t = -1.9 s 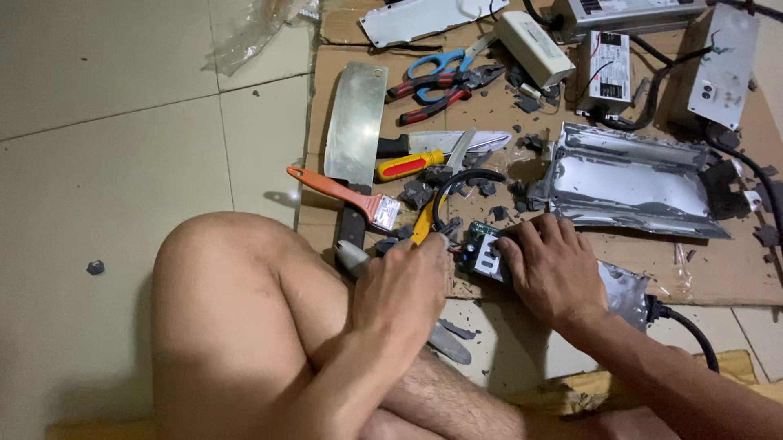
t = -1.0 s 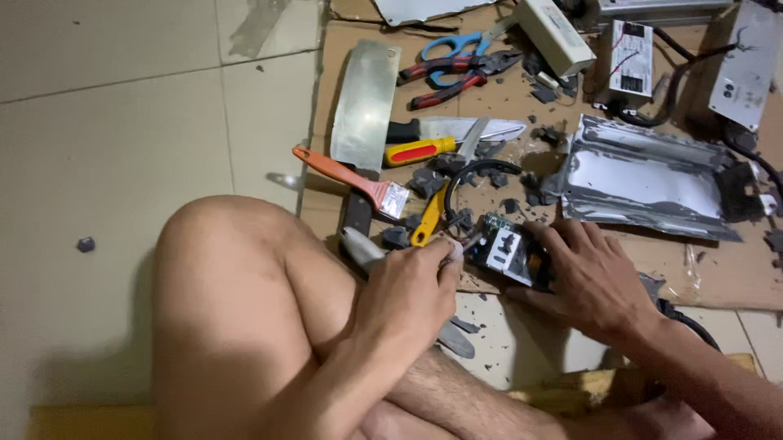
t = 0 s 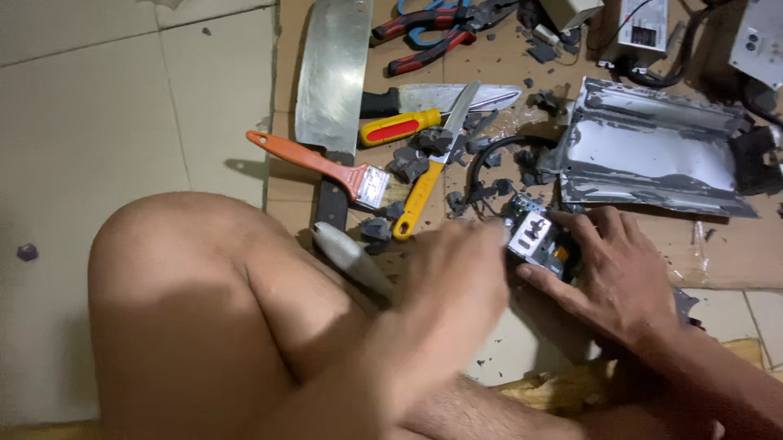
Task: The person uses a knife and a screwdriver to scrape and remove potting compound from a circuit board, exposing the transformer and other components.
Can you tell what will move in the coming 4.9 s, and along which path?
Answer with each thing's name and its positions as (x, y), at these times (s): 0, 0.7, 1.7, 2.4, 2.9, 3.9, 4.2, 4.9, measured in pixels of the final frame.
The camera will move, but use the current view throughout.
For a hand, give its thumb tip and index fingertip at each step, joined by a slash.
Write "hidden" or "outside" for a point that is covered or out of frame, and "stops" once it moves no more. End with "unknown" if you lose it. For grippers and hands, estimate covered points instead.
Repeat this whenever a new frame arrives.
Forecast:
small screwdriver with pale handle: (504, 226) (510, 244) (507, 230) (488, 219) hidden hidden hidden (503, 225)
left hand: (480, 274)/(499, 274) (526, 280)/(506, 250) (496, 266)/(515, 251) (496, 238)/(499, 235) (504, 207)/(483, 207) (520, 245)/(509, 257) (517, 260)/(516, 254) (493, 252)/(477, 243)
right hand: (527, 273)/(553, 213) (534, 270)/(560, 214) (527, 272)/(558, 218) (525, 274)/(560, 218) (527, 273)/(560, 217) (522, 282)/(555, 217) (534, 280)/(567, 223) (526, 276)/(560, 219)

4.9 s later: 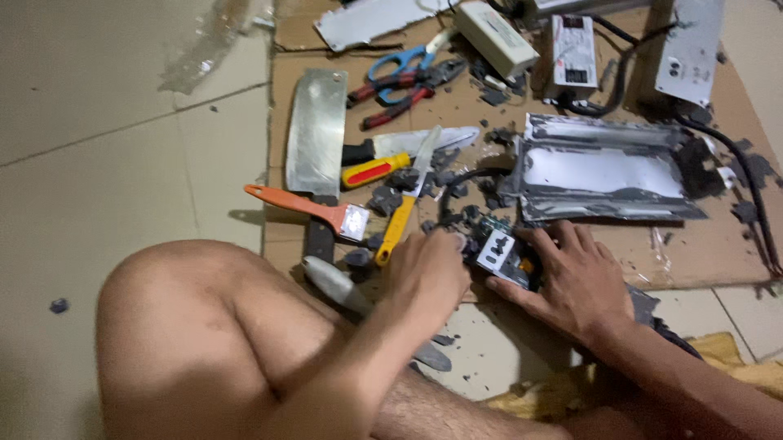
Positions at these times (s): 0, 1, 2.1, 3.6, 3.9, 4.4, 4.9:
small screwdriver with pale handle: (464, 243) hidden (474, 247) hidden (474, 249) (450, 284) (437, 279)
left hand: (455, 267)/(446, 262) (447, 253)/(446, 253) (497, 302)/(473, 296) (459, 259)/(454, 259) (477, 289)/(470, 271) (446, 306)/(458, 313) (432, 300)/(446, 284)
right hand: (494, 289)/(520, 235) (488, 287)/(517, 236) (497, 287)/(523, 238) (491, 289)/(518, 236) (491, 287)/(517, 236) (501, 309)/(517, 249) (502, 315)/(514, 249)

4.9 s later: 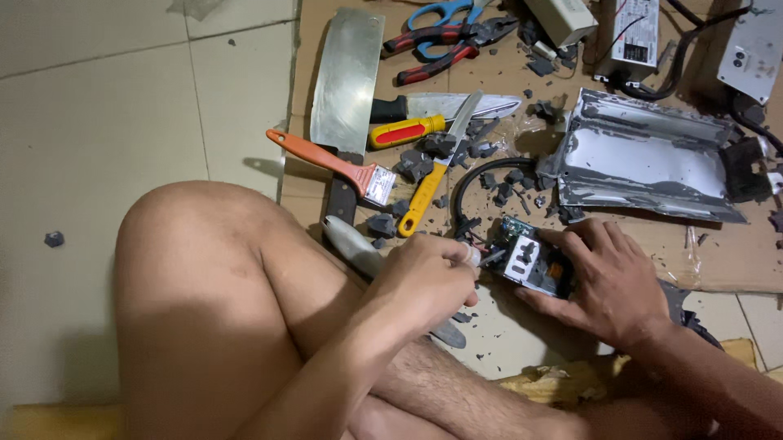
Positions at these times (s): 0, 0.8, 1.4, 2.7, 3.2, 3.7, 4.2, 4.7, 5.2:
potted circuit board with black cables: (582, 281) (581, 279) (583, 272) (583, 280) (549, 259) (545, 255) (567, 268) (591, 279) (588, 269)
small screwdriver with pale handle: (473, 257) (484, 268) hidden (470, 242) (445, 226) (445, 232) (462, 269) (474, 278) (476, 272)
left hand: (469, 278)/(481, 263) (486, 303)/(498, 308) (497, 275)/(499, 292) (457, 253)/(464, 280) (437, 232)/(447, 244) (434, 241)/(440, 247) (448, 278)/(463, 296) (469, 292)/(475, 277) (464, 292)/(475, 268)
right hand: (525, 300)/(545, 235) (527, 297)/(541, 233) (532, 301)/(540, 231) (532, 301)/(546, 234) (500, 315)/(495, 257) (574, 210)/(654, 200) (573, 173)/(667, 198) (625, 219)/(689, 280) (633, 222)/(674, 277)

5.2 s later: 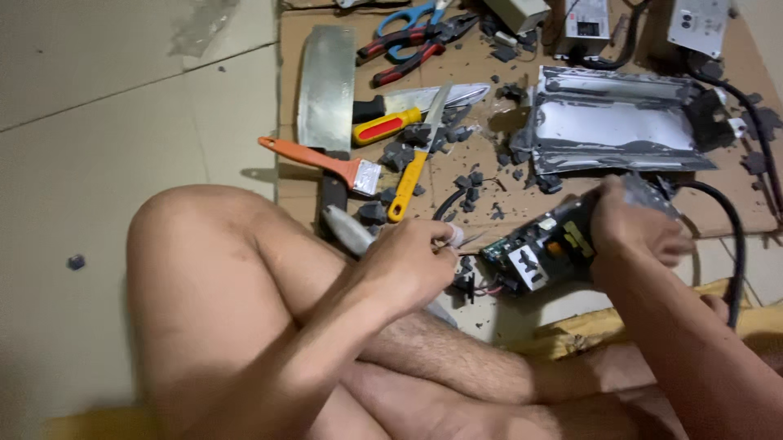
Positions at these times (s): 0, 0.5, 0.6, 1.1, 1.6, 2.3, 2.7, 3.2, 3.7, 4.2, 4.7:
small screwdriver with pale handle: (459, 237) (463, 231) (468, 232) (480, 241) (483, 243) (480, 237) (479, 233) (488, 224) (492, 252) (485, 240) (491, 217)
left hand: (448, 254)/(459, 236) (452, 243)/(459, 230) (463, 239)/(468, 233) (470, 245)/(483, 248) (473, 250)/(481, 258) (508, 287)/(492, 291) (473, 242)/(477, 270) (474, 241)/(479, 252) (490, 266)/(503, 259) (484, 249)/(489, 245) (486, 230)/(500, 227)
right hand: (608, 182)/(657, 229) (573, 173)/(596, 140) (582, 180)/(591, 146) (584, 182)/(590, 151) (586, 182)/(589, 150) (583, 185)/(586, 153) (583, 181)/(586, 151) (578, 181)/(584, 152) (582, 184)/(584, 154) stops

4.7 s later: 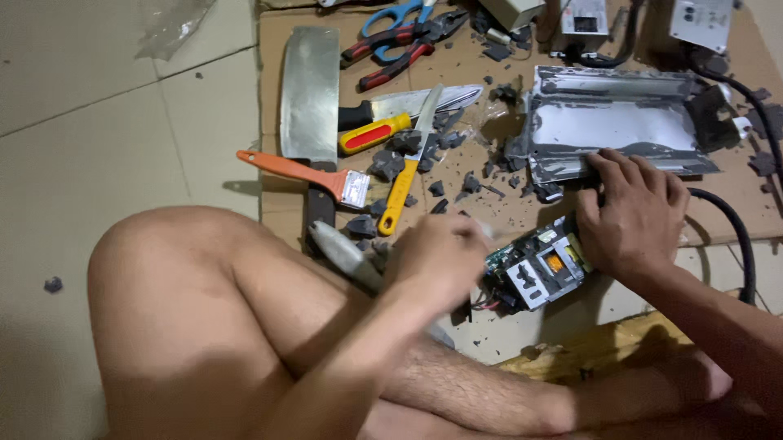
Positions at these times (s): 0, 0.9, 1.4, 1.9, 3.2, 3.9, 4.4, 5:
small screwdriver with pale handle: (486, 231) (505, 244) (516, 259) (526, 273) hidden (536, 276) (530, 275) (509, 267)
left hand: (480, 246)/(495, 241) (492, 257)/(504, 264) (524, 253)/(524, 262) (525, 296)/(532, 290) (539, 267)/(546, 273) (540, 298)/(542, 296) (525, 291)/(540, 299) (516, 285)/(515, 274)

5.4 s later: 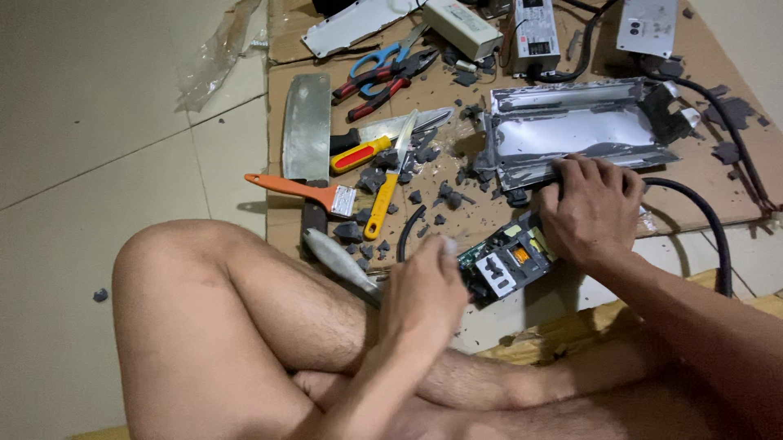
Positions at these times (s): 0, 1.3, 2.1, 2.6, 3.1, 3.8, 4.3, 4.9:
small screwdriver with pale handle: (448, 247) (500, 258) (502, 255) (509, 245) (469, 246) (482, 241) (495, 231) (473, 239)
left hand: (448, 259)/(462, 267) (502, 293)/(496, 271) (500, 283)/(505, 270) (502, 267)/(520, 277) (472, 271)/(476, 261) (479, 257)/(492, 270) (487, 245)/(496, 258) (470, 253)/(478, 272)
right hand: (548, 188)/(554, 165) (547, 189)/(555, 169) (545, 187)/(553, 174) (554, 192)/(553, 173) (523, 210)/(544, 189) (565, 287)/(544, 212) (557, 178)/(562, 196) (551, 178)/(565, 195)

